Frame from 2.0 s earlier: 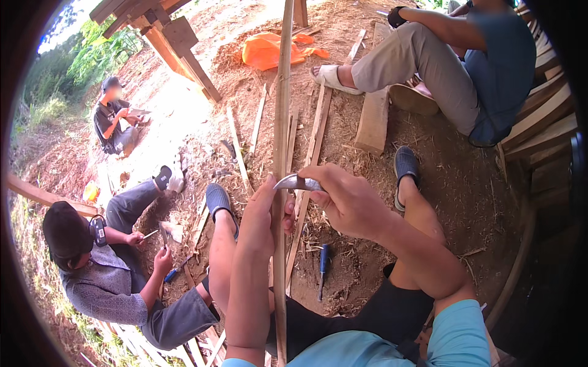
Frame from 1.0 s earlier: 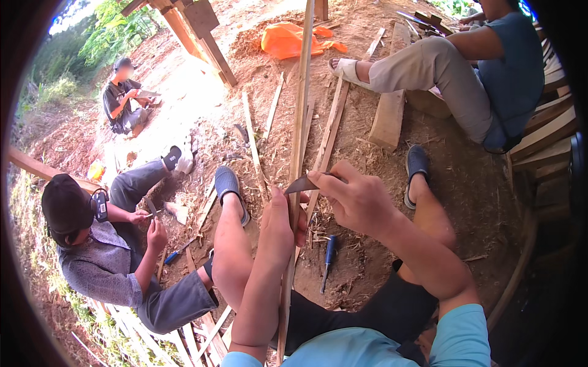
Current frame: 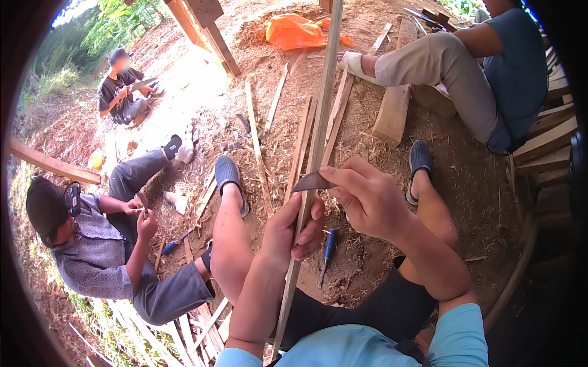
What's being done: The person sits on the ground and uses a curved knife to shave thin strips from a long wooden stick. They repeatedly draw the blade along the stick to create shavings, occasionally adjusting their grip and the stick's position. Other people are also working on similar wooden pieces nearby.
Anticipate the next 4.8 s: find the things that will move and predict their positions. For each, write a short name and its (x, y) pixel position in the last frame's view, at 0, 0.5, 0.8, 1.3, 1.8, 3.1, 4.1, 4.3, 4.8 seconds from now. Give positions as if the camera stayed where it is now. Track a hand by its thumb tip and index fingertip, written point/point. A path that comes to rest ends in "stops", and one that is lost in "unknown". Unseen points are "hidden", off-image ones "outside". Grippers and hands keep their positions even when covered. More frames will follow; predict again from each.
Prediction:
long thin wooden strip: (311, 174) (322, 177) (373, 208) (318, 190) (302, 186) (295, 193) (311, 197) (307, 191) (302, 194)
curved knife with wooden handle: (322, 182) (331, 176) (408, 84) (328, 197) (320, 161) (353, 162) (327, 163) (323, 163) (321, 168)
left hand: (293, 188)/(315, 214) (307, 191)/(325, 220) (353, 219)/(361, 249) (317, 194)/(332, 198) (297, 191)/(311, 207) (293, 195)/(309, 214) (302, 197)/(318, 221) (298, 200)/(313, 224) (290, 212)/(306, 237)
right hand: (338, 188)/(326, 170) (346, 182)/(336, 164) (406, 99)/(407, 87) (337, 204)/(332, 186) (327, 172)/(322, 159) (361, 170)/(358, 158) (340, 169)/(336, 155) (335, 173)/(329, 159) (341, 176)/(324, 161)

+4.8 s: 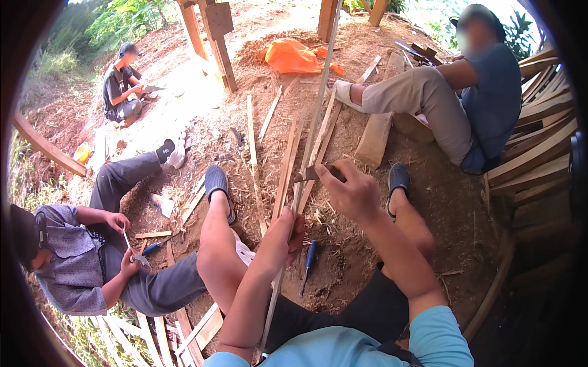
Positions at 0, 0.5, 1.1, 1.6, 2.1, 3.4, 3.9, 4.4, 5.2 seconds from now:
long thin wooden strip: (299, 193) (297, 195) (312, 188) (320, 189) (324, 191) (326, 193) (285, 197) (295, 198) (292, 198)
curved knife with wooden handle: (315, 173) (314, 180) (331, 180) (377, 165) (355, 174) (360, 180) (335, 194) (344, 192) (324, 196)
left hand: (289, 206)/(300, 231) (288, 205)/(300, 233) (305, 206)/(314, 224) (315, 209)/(322, 227) (320, 207)/(320, 225) (314, 197)/(322, 224) (261, 214)/(289, 236) (289, 208)/(302, 207) (290, 203)/(290, 192)
right hand: (331, 181)/(319, 167) (321, 187)/(320, 172) (329, 183)/(329, 189) (358, 161)/(365, 160) (338, 172)/(342, 170) (345, 162)/(342, 165) (322, 202)/(331, 181) (324, 195)/(335, 170) (327, 204)/(321, 189)

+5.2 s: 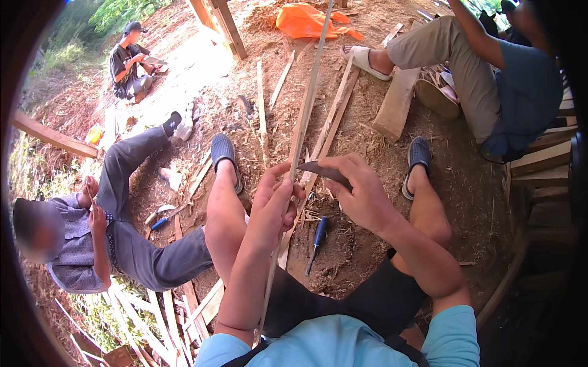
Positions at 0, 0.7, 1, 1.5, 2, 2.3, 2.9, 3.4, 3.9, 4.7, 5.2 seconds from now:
long thin wooden strip: (292, 174) (301, 167) (303, 167) (308, 158) (315, 156) (311, 161) (323, 159) (317, 162) (310, 173) stops
curved knife with wooden handle: (329, 173) (310, 174) (311, 173) (315, 161) (325, 131) (320, 146) (332, 134) (324, 165) (359, 135) (337, 138) (343, 135)
left hand: (288, 181)/(291, 167) (301, 181)/(307, 173) (302, 178)/(308, 173) (306, 165)/(316, 177) (315, 166)/(324, 172) (312, 165)/(322, 171) (323, 168)/(330, 171) (319, 164)/(327, 174) (322, 175)/(311, 167) (318, 179)/(305, 175) (322, 183)/(307, 178)
right hand: (332, 183)/(326, 165) (321, 188)/(314, 172) (322, 182)/(318, 170) (324, 169)/(323, 161) (329, 136)/(331, 129) (327, 152)/(329, 145) (340, 139)/(340, 134) (329, 170)/(327, 159) (347, 133)/(349, 126) (325, 140)/(325, 130) (334, 141)/(332, 134)

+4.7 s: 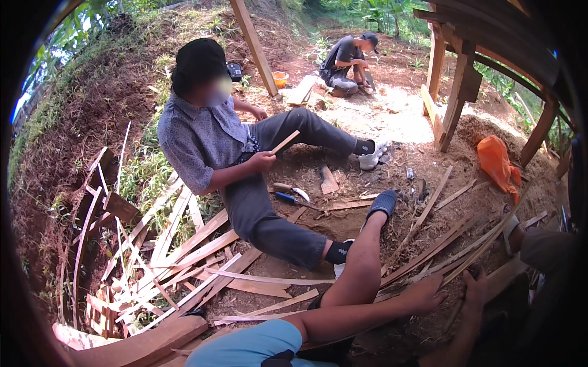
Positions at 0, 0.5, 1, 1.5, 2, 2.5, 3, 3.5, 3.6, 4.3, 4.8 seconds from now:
long thin wooden strip: (443, 283) (444, 285) (452, 290) (450, 287) (448, 291) (448, 294) (447, 295) (449, 293) (449, 294) (458, 280) (452, 286)
curved knife with wooden handle: (472, 277) (473, 278) (479, 285) (478, 284) (474, 282) (477, 289) (473, 290) (474, 290) (474, 291) (471, 280) (463, 291)
left hand: (446, 293)/(440, 283) (445, 296)/(439, 286) (448, 304)/(448, 291) (443, 303)/(447, 288) (443, 305)/(445, 291) (442, 308)/(443, 294) (442, 310)/(442, 296) (443, 309)/(441, 296) (444, 309)/(443, 296) (454, 276)/(456, 288) (451, 280)/(451, 292)
right hand: (467, 273)/(471, 266) (466, 276)/(468, 271) (476, 281)/(478, 278) (474, 279)/(473, 278) (471, 281)/(474, 280) (472, 285)/(473, 285) (470, 286)/(471, 288) (471, 286)/(472, 285) (472, 286)/(473, 285) (469, 286)/(474, 277) (465, 295)/(468, 290)

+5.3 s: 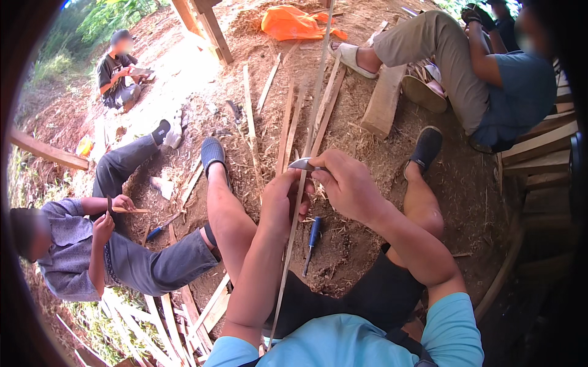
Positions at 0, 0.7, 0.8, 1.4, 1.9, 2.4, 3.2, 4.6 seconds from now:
long thin wooden strip: (304, 172) (304, 170) (295, 162) (310, 147) (322, 154) (321, 166) (305, 165) (366, 195)
curved knife with wooden handle: (310, 165) (313, 140) (311, 153) (340, 134) (333, 152) (350, 165) (312, 170) (420, 106)
left hand: (291, 168)/(307, 179) (297, 169)/(313, 174) (291, 161)/(306, 165) (299, 144)/(316, 152) (322, 159)/(331, 167) (319, 166)/(321, 174) (298, 171)/(307, 175) (365, 203)/(367, 211)
right hand: (317, 170)/(318, 163) (318, 151)/(320, 143) (318, 159)/(319, 149) (318, 123)/(327, 112) (341, 158)/(344, 150) (352, 172)/(350, 159) (320, 177)/(312, 166) (416, 109)/(417, 101)

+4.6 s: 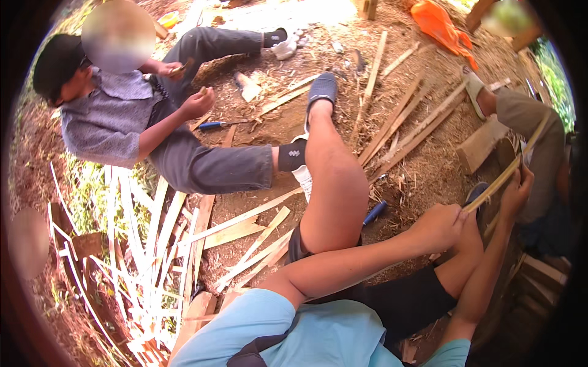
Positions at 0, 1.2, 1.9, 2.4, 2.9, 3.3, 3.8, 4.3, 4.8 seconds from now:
long thin wooden strip: (467, 209) (391, 142) (393, 165) (431, 183) (429, 173) (433, 182) (424, 154) (470, 135) (471, 148)
curved knife with wooden handle: (521, 170) (499, 286) (506, 272) (515, 254) (255, 98) outside (525, 236) (491, 158) (490, 159)
claw hammer with wooden handle: hidden (456, 300) (486, 245) (503, 187) (247, 111) (301, 58) stops
left hand: (465, 215)/(457, 222) (385, 151)/(385, 152) (400, 170)/(394, 175) (432, 191)/(424, 188) (435, 186)/(434, 184) (440, 191)/(428, 189) (435, 160)/(431, 158) (460, 109)/(476, 147) (469, 146)/(465, 165)
right hand: (517, 170)/(520, 164) (509, 274)/(506, 270) (418, 295)/(417, 295) (493, 253)/(493, 241) (250, 106)/(268, 103) outside (527, 220)/(507, 183) (488, 161)/(497, 146) (489, 166)/(494, 159)

